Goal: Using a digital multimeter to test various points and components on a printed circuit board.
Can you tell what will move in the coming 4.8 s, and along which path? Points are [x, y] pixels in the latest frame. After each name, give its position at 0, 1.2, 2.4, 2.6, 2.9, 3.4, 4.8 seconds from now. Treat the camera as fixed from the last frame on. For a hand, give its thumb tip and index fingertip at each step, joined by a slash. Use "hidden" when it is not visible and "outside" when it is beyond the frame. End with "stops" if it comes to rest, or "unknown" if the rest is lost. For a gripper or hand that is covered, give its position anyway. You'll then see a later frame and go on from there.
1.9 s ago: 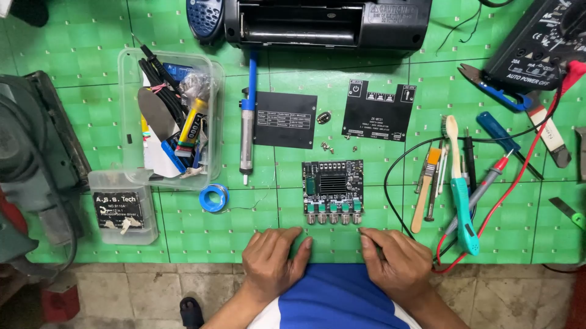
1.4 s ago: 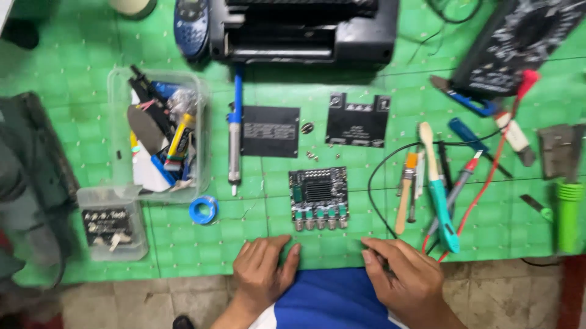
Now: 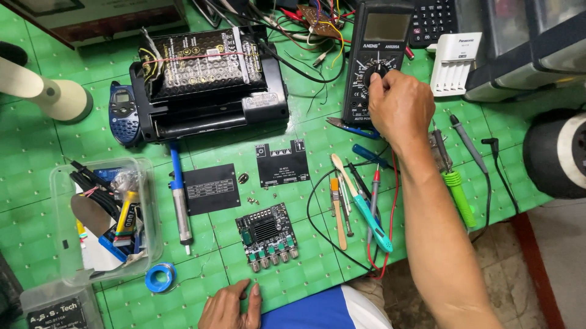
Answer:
red-tipped grey test probe: [374, 201] [374, 201] [378, 206] [387, 198] [396, 199] [400, 197] [411, 226]
black test probe: [360, 182] [360, 182] [360, 182] [360, 182] [360, 182] [360, 182] [396, 209]
teal and white toothbrush: [362, 204] [362, 204] [362, 204] [362, 204] [362, 204] [346, 214] [359, 207]
black digital multimeter: [377, 66] [375, 65] [372, 83] stops
left hand: [256, 285]/[248, 280] [256, 285]/[248, 282] [256, 289]/[248, 286] [254, 288]/[247, 286] [277, 307]/[274, 300] [364, 248]/[357, 220] [379, 246]/[367, 219]
right hand: [377, 75]/[388, 101] [373, 72]/[364, 95] [377, 197]/[386, 205] [387, 193]/[391, 197] [396, 203]/[401, 202] [382, 198]/[388, 197] [396, 224]/[401, 228]

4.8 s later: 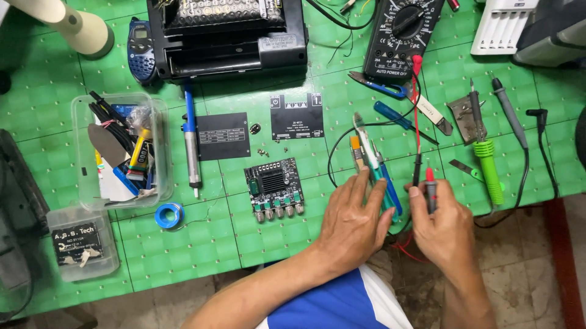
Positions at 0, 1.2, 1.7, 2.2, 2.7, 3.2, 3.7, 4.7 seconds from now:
red-tipped grey test probe: [431, 194] [358, 260] [363, 204] [368, 194] [358, 193] stops
black test probe: [417, 174] [295, 236] [250, 232] [247, 219] [246, 219] [256, 213] [246, 218] [254, 205]
left hand: [393, 209]/[383, 179] [312, 260]/[316, 247] [261, 243]/[262, 228] [251, 223]/[250, 216] [256, 224]/[259, 214] [266, 215]/[267, 207] [249, 219]/[257, 214] [261, 208]/[266, 200]
right hand: [414, 191]/[420, 197] [334, 264]/[338, 253] [369, 211]/[379, 194] [346, 193]/[344, 176] [332, 189]/[335, 180] [330, 191]/[330, 187] [330, 191]/[329, 187] [331, 189]/[332, 184]

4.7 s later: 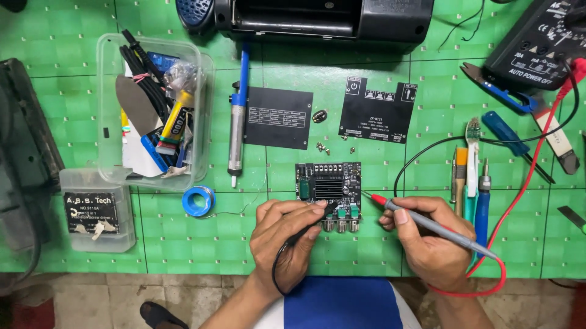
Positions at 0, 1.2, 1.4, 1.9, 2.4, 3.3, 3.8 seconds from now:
red-tipped grey test probe: [430, 226] [426, 222] [424, 221] [425, 222] [477, 254] outside outside
black digital multimeter: [546, 41] [546, 41] [546, 41] [546, 41] [546, 41] outside outside
left hand: [317, 225]/[322, 214] [320, 226]/[325, 213] [321, 224]/[326, 213] [323, 228]/[324, 211] [322, 228]/[323, 212] [323, 235]/[328, 217] [324, 233]/[327, 215]
right hand: [398, 209]/[398, 201] [396, 208]/[396, 198] [395, 208]/[395, 199] [395, 211]/[391, 197] [463, 237]/[428, 219] outside [573, 6]/outside

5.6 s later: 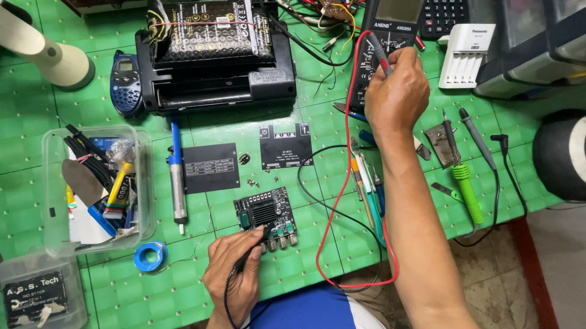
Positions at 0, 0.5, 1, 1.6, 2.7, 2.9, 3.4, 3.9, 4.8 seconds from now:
red-tipped grey test probe: [382, 57] [384, 58] [383, 55] [383, 54] [405, 63] [417, 127] [360, 224] [344, 210] [343, 209]
black digital multimeter: [386, 51] [383, 51] [383, 49] [383, 48] [372, 74] stops
right hand: [384, 72]/[393, 62] [381, 65]/[393, 67] [383, 65]/[395, 67] [379, 64]/[394, 65] [399, 61]/[402, 65] [444, 127]/[417, 102] [328, 219]/[333, 208] [314, 210]/[317, 208] [315, 210]/[318, 209]

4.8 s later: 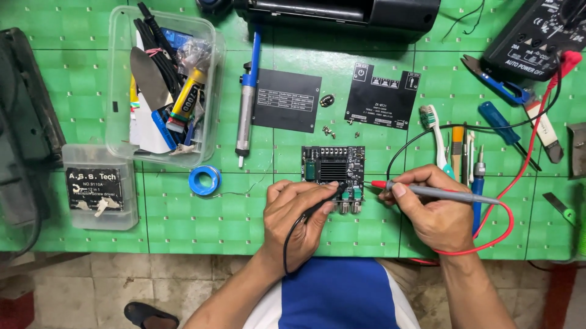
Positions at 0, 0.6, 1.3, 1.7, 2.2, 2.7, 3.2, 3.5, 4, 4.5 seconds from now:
red-tipped grey test probe: [432, 193] [428, 196] [424, 196] stops
black test probe: [320, 204] [325, 204] [327, 204] [331, 206] [331, 204] [329, 205] [329, 205] [329, 206] stops
left hand: [330, 201]/[333, 193] [339, 200]/[342, 189] [340, 201]/[345, 190] [342, 202]/[348, 189] [343, 202]/[345, 190] [341, 201]/[347, 190] [342, 202]/[344, 191] [342, 202]/[346, 192] stops

